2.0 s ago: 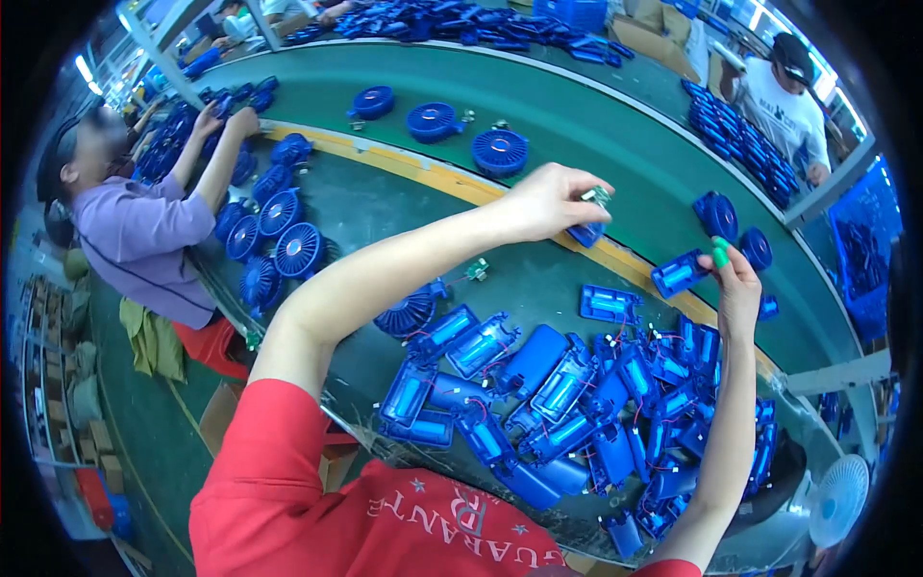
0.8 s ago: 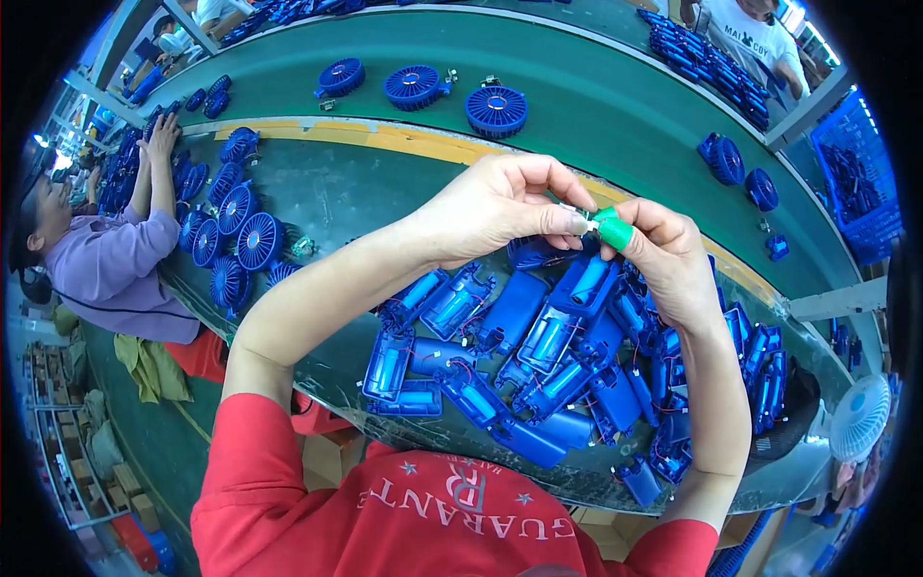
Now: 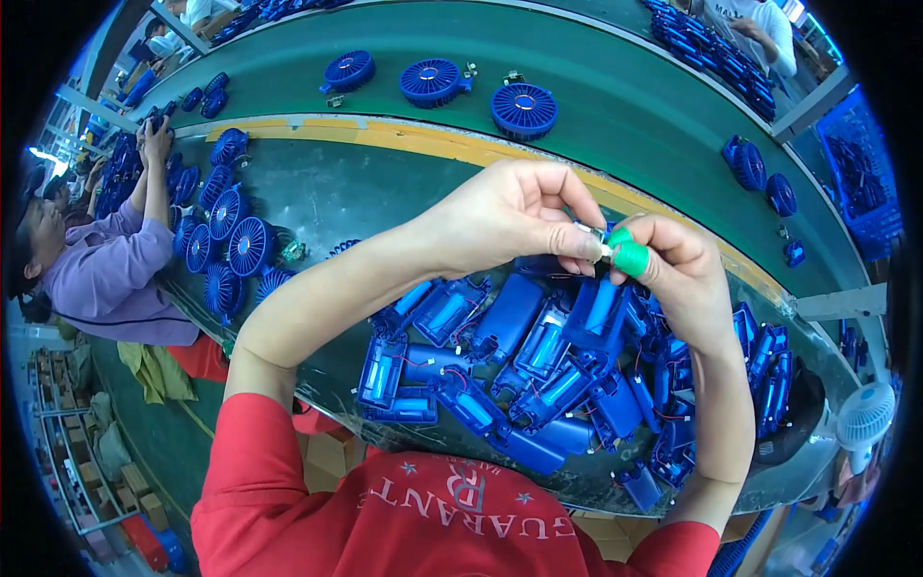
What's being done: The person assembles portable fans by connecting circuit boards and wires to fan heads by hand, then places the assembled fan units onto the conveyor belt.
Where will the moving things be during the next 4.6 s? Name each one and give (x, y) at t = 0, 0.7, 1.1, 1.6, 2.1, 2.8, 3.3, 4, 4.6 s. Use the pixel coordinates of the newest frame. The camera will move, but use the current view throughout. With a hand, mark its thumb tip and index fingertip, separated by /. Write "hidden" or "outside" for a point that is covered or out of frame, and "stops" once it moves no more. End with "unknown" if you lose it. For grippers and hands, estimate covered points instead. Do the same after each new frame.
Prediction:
round blue fan head with circuit board: (542, 265) (679, 134) (818, 238) stops
blue battery casing with wires: (596, 310) (680, 168) (824, 275) stops
round blue fan head with circuit board: (522, 110) (506, 119) (501, 122) (586, 187) (581, 279) (622, 208) (781, 253) stops
blue battery casing with wires: hidden hidden (679, 306) (679, 301) (623, 290) (702, 196) (793, 283) stops
round blue fan head with circuit board: (431, 82) (431, 82) (431, 82) (431, 82) (431, 82) (431, 82) (533, 101) (620, 289) (605, 296)
blue battery casing with wires: hidden hidden hidden hidden hidden hidden (675, 302) (626, 294) (623, 288)
left hand: (591, 253)/(599, 234) (606, 156)/(597, 128) (559, 155)/(576, 134) (583, 220)/(596, 180) (613, 234)/(627, 224) (635, 147)/(623, 133) (581, 142)/(578, 124) (638, 217)/(646, 165) (629, 237)/(646, 222)
right hand: (620, 260)/(609, 263) (719, 153)/(724, 134) (673, 290)/(672, 280) (676, 243)/(663, 259) (642, 249)/(626, 250) (703, 165)/(691, 163) (652, 280)/(666, 286) (664, 252)/(656, 232) (658, 238)/(637, 244)

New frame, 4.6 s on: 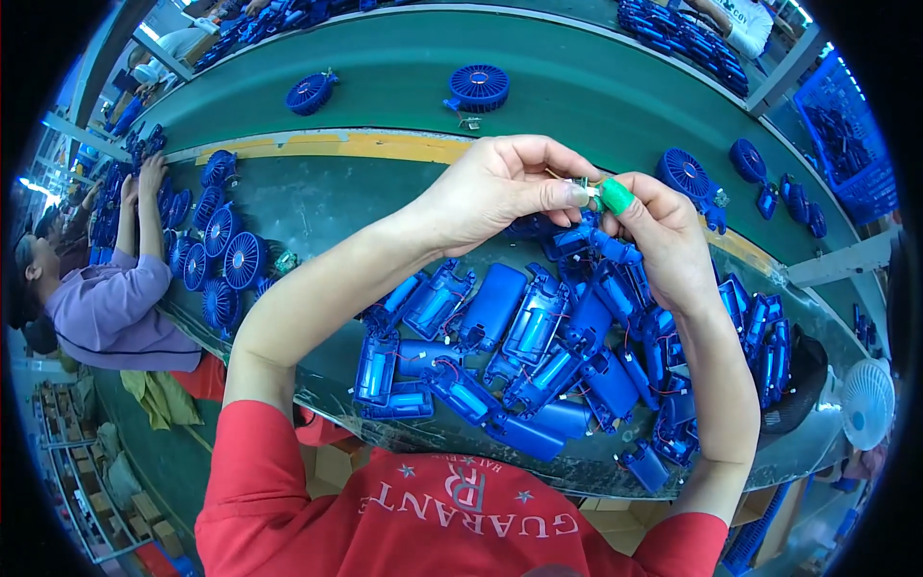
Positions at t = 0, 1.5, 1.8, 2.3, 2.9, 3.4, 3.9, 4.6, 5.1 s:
round blue fan head with circuit board: (531, 225) (701, 145) stops
blue battery casing with wires: (577, 242) (714, 186) stops
round blue fan head with circuit board: (479, 87) (537, 115) (546, 148) (532, 177) (506, 228) (507, 221) (571, 129) (573, 97) (573, 97)
blue battery casing with wires: hidden (624, 287) (627, 278) (604, 240) (563, 247) (555, 241) (608, 111) (615, 136) (615, 136)
round blue fan head with circuit board: (310, 94) (310, 94) (310, 94) (310, 94) (310, 94) (310, 94) (310, 94) (404, 114) (462, 229)
blue battery casing with wires: (568, 225) (568, 225) (568, 225) (568, 225) (568, 225) (568, 225) (568, 225) (553, 224) (549, 250)
left hand: (579, 197)/(597, 184) (528, 148)/(530, 136) (543, 170)/(549, 158) (561, 193)/(572, 180) (557, 211)/(572, 194) (558, 205)/(560, 195) (511, 111)/(503, 76) (464, 149)/(462, 134) (501, 199)/(514, 172)
right hand: (610, 196)/(593, 207) (634, 243)/(635, 238) (639, 222)/(634, 215) (628, 196)/(612, 184) (586, 212)/(573, 209) (576, 208)/(571, 215) (647, 83)/(635, 74) (591, 232)/(585, 226) (549, 202)/(533, 192)

